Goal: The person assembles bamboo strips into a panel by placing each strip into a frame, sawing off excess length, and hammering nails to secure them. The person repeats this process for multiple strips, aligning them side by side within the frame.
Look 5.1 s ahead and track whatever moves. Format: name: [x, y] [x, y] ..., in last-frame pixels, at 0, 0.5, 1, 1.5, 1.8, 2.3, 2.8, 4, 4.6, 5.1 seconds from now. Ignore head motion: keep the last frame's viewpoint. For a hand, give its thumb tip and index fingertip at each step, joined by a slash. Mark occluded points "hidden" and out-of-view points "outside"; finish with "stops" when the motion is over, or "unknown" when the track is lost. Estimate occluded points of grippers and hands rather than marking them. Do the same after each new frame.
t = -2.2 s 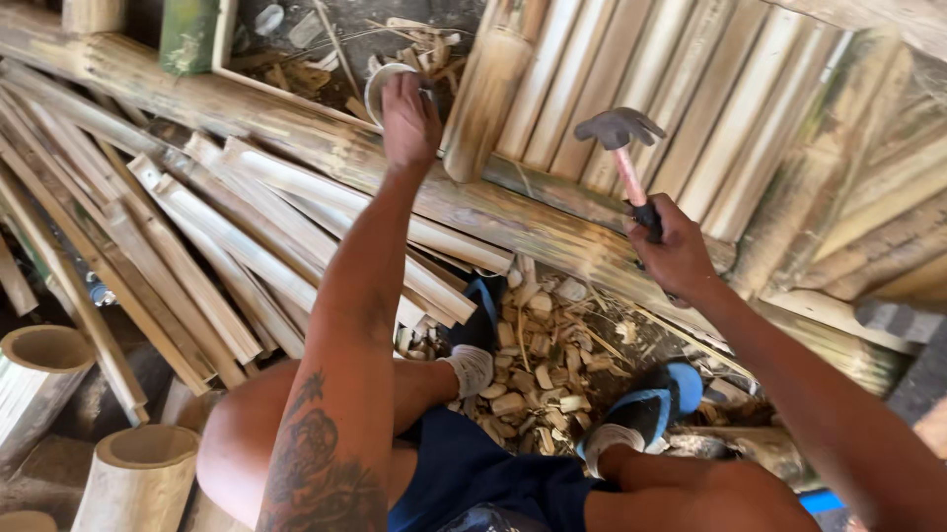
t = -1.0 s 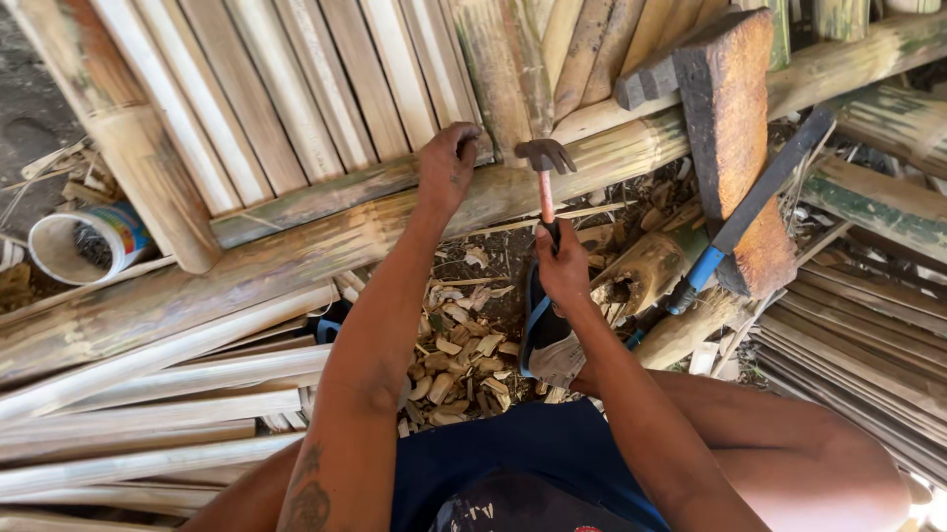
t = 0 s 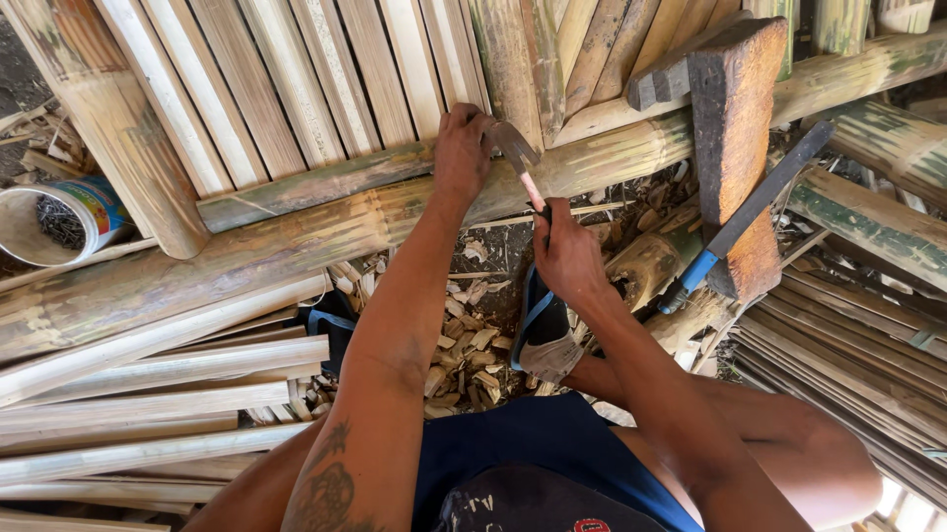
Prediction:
claw hammer: [528, 180] [521, 176] [531, 185] [511, 182] [512, 176] [378, 172] [224, 182] [238, 167] [224, 162] [230, 151]
left hand: [487, 137]/[492, 122] [483, 141]/[488, 128] [429, 170]/[428, 138] [429, 166]/[429, 134] [431, 165]/[431, 135] [245, 124]/[242, 93] [33, 162]/[31, 161] [168, 146]/[155, 131] [166, 144]/[154, 133] [193, 154]/[149, 127]
right hand: [539, 216]/[548, 208] [534, 211]/[546, 205] [539, 222]/[549, 207] [524, 210]/[536, 203] [525, 206]/[534, 202] [399, 207]/[408, 197] [255, 212]/[271, 202] [261, 199]/[275, 198] [236, 196]/[241, 190] [252, 194]/[261, 192]

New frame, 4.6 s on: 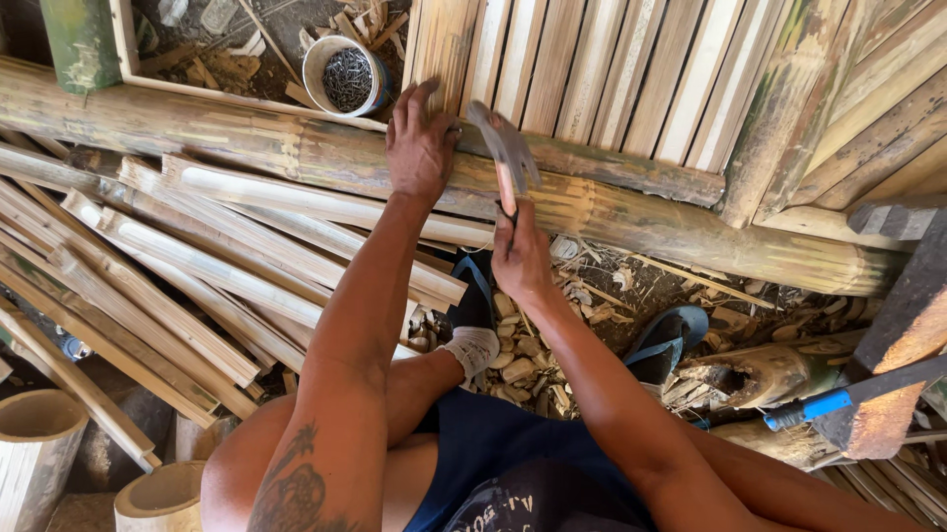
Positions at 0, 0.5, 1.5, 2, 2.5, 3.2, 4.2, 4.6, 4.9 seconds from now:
claw hammer: [506, 177] [508, 163] [521, 163] [505, 182] [591, 298] hidden hidden hidden [643, 304]
flat pale bamboo strip: hidden hidden hidden hidden hidden hidden [370, 221] [538, 104] [665, 189]
left hand: [458, 137]/[456, 125] [472, 151]/[450, 116] [445, 144]/[437, 82] [435, 134]/[426, 97] [583, 210]/[573, 188] [454, 171]/[449, 156] [403, 249]/[381, 229] [527, 157]/[502, 98] [678, 213]/[705, 173]
right hand: [501, 211]/[505, 206] [504, 208]/[509, 207] [503, 207]/[512, 196] [521, 237]/[533, 230] [626, 333]/[633, 317] [584, 302]/[582, 290] [604, 287]/[601, 273] [710, 237]/[702, 229] [840, 224]/[843, 217]

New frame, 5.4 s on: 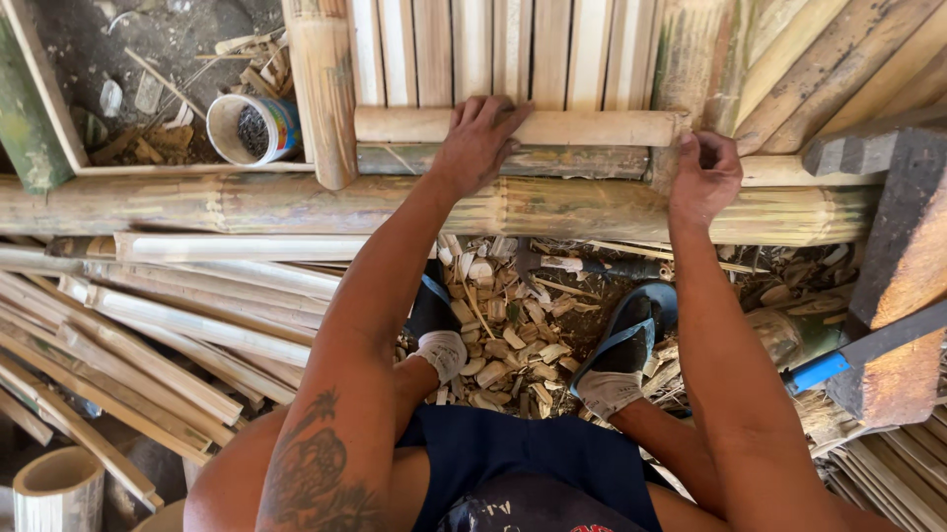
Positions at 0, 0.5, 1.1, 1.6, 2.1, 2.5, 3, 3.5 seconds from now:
flat pale bamboo strip: [521, 127] [499, 144] [500, 137] [499, 134] [586, 125] [809, 197] [813, 197] outside
blue-handled saw: [885, 340] [885, 340] [885, 340] [885, 340] [915, 303] outside outside outside
left hand: [515, 145]/[531, 103] [596, 154]/[600, 109] [616, 144]/[597, 111] [621, 139]/[597, 109] [712, 150]/[695, 103] outside [927, 247]/[932, 195] [891, 321]/[902, 291]
right hand: [686, 136]/[695, 139] [658, 136]/[666, 137] [660, 143]/[661, 139] [830, 279]/[842, 288] [851, 356]/[881, 354] [938, 317]/outside [921, 294]/[946, 287] outside

